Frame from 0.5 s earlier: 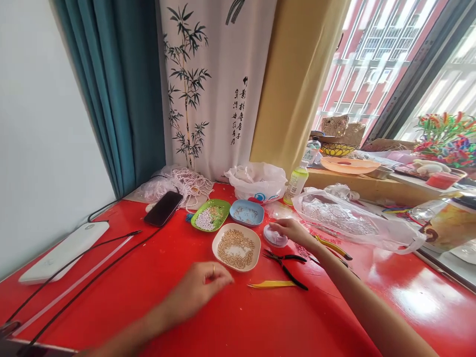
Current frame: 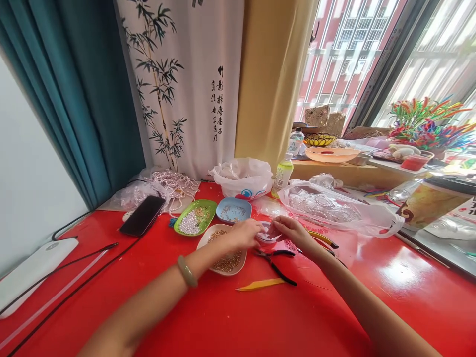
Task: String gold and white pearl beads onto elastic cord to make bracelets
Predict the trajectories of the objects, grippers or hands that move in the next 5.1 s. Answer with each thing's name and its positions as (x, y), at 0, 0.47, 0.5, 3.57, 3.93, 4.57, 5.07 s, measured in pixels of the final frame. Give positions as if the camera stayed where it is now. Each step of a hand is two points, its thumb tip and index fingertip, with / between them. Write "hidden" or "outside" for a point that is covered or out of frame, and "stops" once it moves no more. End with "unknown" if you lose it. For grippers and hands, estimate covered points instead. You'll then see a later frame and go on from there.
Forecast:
round white spool of elastic cord: (266, 233) hidden hidden (244, 228) (252, 211) (212, 195) (219, 199)
clear elastic cord: hidden (285, 218) (288, 217) hidden hidden (258, 199) (268, 200)
right hand: (273, 221)/(272, 228) (293, 214)/(290, 218) (297, 213)/(294, 216) (253, 209)/(247, 226) (260, 205)/(263, 213) (272, 202)/(268, 203) (284, 204)/(279, 203)

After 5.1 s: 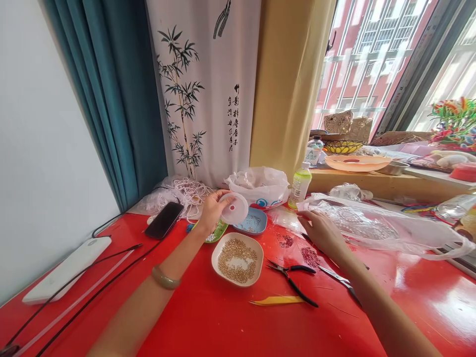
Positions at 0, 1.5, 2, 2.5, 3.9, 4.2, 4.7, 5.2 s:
round white spool of elastic cord: (234, 208) (256, 225) (281, 234) (281, 227) stops
clear elastic cord: (283, 211) (283, 229) hidden hidden (254, 236) (255, 236) (257, 242) (265, 239)
left hand: (234, 198)/(233, 194) (259, 218)/(259, 216) (276, 220)/(277, 219) (286, 221)/(283, 218) (253, 239)/(258, 243) (253, 239)/(257, 237) (251, 243)/(254, 247) (233, 228)/(238, 231)
right hand: (300, 217)/(295, 215) (300, 234)/(297, 242) unknown

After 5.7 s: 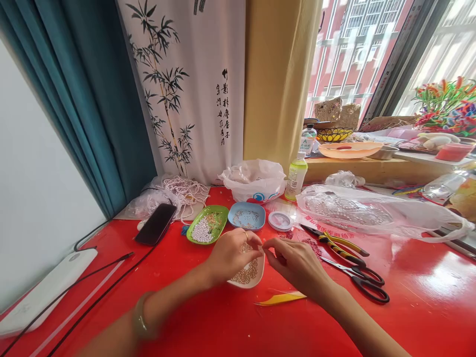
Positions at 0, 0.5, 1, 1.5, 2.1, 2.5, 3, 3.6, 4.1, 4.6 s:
clear elastic cord: (263, 248) (263, 247) (263, 249) (265, 249) (264, 251) (263, 254) (265, 246) (260, 255) (254, 247) (255, 240)
left hand: (262, 253)/(263, 247) (258, 250)/(263, 250) (258, 251)/(263, 251) (256, 254)/(264, 253) (257, 256)/(262, 256) (254, 253)/(260, 257) (236, 242)/(239, 246) (257, 259)/(257, 259) (251, 252)/(252, 254) (253, 246)/(253, 247)
right hand: (271, 249)/(266, 252) (272, 251)/(268, 254) (271, 251)/(266, 255) (271, 252)/(270, 257) (271, 254)/(268, 259) (271, 254)/(267, 263) (272, 247)/(270, 254) (264, 253)/(264, 262) (272, 244)/(268, 245) (272, 249)/(256, 239)

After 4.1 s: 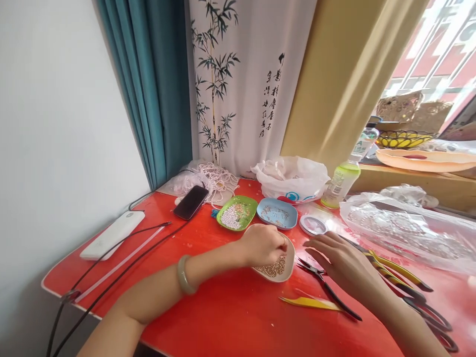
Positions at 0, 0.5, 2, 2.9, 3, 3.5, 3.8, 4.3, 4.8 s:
clear elastic cord: (289, 247) (291, 241) (294, 247) (297, 247) (298, 244) (303, 248) stops
white pearl bead: hidden hidden hidden (266, 217) (281, 230) (293, 240) (293, 244) stops
left hand: (285, 252)/(286, 254) (290, 246)/(287, 247) (232, 211)/(234, 212) (266, 218)/(264, 215) (282, 230)/(279, 226) (295, 241)/(289, 237) (296, 245)/(290, 239) (298, 248)/(292, 242) (298, 249)/(291, 243)
right hand: (311, 250)/(305, 249) (311, 255)/(292, 240) (300, 247)/(296, 250) (304, 249)/(300, 252) (307, 249)/(302, 253) (311, 254)/(308, 259) (312, 257)/(308, 261) stops

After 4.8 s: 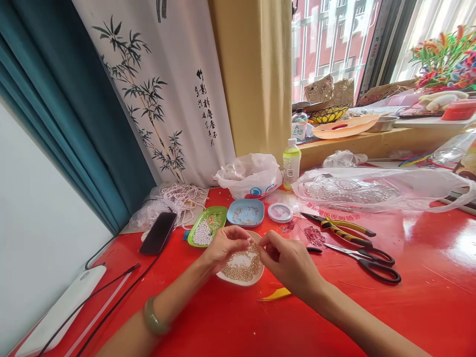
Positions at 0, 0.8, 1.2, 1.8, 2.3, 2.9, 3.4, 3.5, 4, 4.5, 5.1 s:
right hand: (263, 248)/(264, 254) (261, 250)/(265, 256) (260, 246)/(257, 249) (262, 248)/(262, 254) (262, 247)/(263, 254) (263, 249)/(264, 255) (262, 250)/(264, 256) (262, 249)/(264, 257) (263, 250)/(265, 257) (257, 245)/(257, 252) (252, 243)/(254, 252)

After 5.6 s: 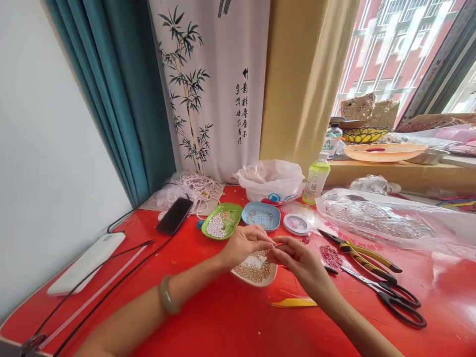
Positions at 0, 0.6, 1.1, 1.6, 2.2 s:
clear elastic cord: (274, 245) (272, 248) (271, 249) (271, 257) (272, 251)
left hand: (275, 246)/(275, 244) (272, 245)/(273, 246) (262, 250)/(262, 246) (277, 263)/(275, 260) (257, 253)/(263, 257)
right hand: (275, 249)/(270, 245) (272, 247)/(276, 260) stops

